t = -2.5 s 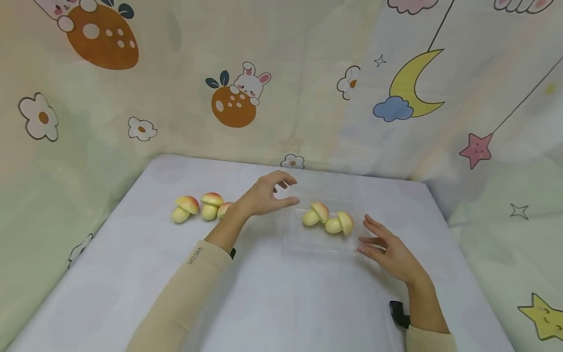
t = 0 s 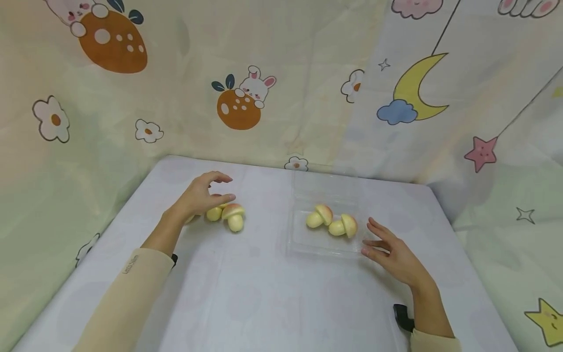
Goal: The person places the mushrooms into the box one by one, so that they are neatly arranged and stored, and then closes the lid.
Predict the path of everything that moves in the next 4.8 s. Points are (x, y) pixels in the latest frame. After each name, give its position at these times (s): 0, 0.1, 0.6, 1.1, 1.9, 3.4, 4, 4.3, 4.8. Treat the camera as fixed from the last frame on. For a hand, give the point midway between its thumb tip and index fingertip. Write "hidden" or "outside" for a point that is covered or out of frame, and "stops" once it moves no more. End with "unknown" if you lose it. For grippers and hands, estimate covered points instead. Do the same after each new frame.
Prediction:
yellow toy mushroom with red-tipped cap: (190, 219) (190, 219) (190, 219) (190, 219) (190, 210) (189, 192) (216, 183) (239, 183) (267, 189)
left hand: (232, 190) (230, 190) (213, 193) (202, 201) (195, 209) (191, 191) (220, 181) (240, 181) (267, 187)

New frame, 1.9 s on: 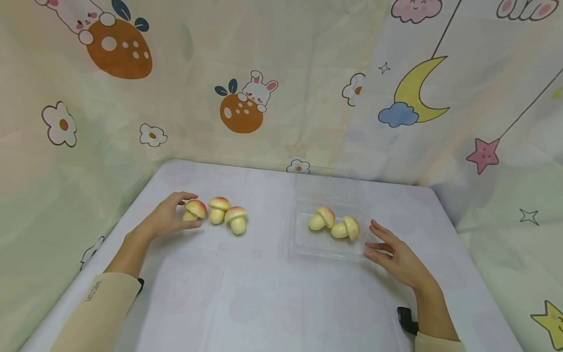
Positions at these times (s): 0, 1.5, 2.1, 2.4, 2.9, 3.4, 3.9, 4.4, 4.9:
yellow toy mushroom with red-tipped cap: (194, 211) (193, 194) (219, 184) (240, 184) (267, 190) (286, 196) (307, 201) (310, 205) (311, 209)
left hand: (199, 211) (195, 194) (223, 184) (243, 184) (270, 189) (291, 195) (311, 201) (314, 205) (314, 209)

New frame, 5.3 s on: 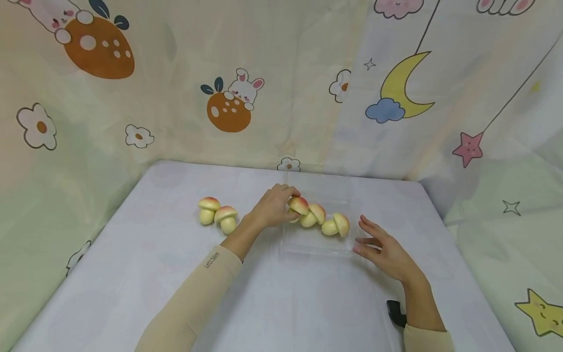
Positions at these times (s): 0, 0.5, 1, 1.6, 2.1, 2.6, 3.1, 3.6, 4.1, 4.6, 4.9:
left hand: (301, 207) (302, 209) (305, 209) (301, 207) (289, 205) (271, 201) (256, 198) (239, 199) (232, 198) (219, 199) (217, 200)

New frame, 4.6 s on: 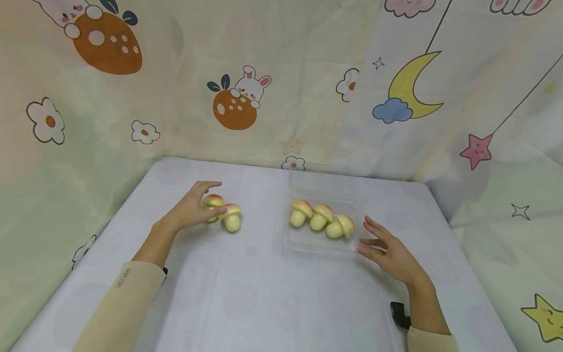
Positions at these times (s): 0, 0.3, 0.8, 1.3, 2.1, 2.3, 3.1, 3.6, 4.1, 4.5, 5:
yellow toy mushroom with red-tipped cap: (213, 206) (213, 206) (213, 206) (212, 206) (203, 201) (201, 199) (209, 194) (228, 188) (242, 192) (258, 196) (272, 199)
left hand: (224, 197) (221, 197) (215, 200) (214, 203) (205, 199) (203, 198) (211, 192) (231, 188) (244, 192) (261, 196) (275, 201)

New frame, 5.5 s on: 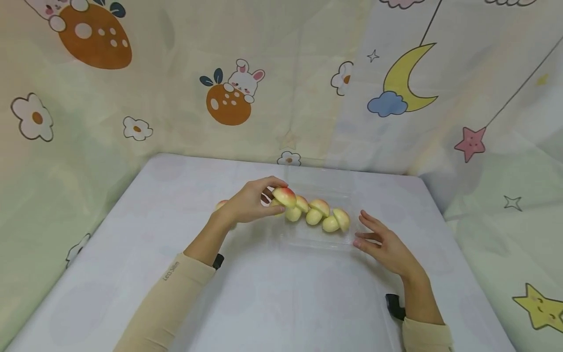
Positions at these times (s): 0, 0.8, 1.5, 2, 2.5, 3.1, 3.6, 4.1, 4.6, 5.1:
yellow toy mushroom with red-tipped cap: (282, 198) (304, 212) (312, 221) (316, 225) (317, 228) (320, 231) stops
left hand: (288, 200) (310, 213) (318, 222) (322, 228) (324, 230) (326, 230) (328, 229) (328, 226) (322, 221) (314, 213)

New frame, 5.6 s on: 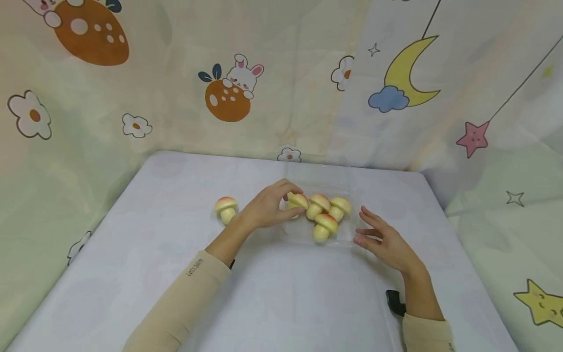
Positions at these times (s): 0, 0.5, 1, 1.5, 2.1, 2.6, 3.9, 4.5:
left hand: (304, 204) (284, 199) (268, 198) (262, 198) (251, 195) (237, 199) (227, 207) (230, 209)

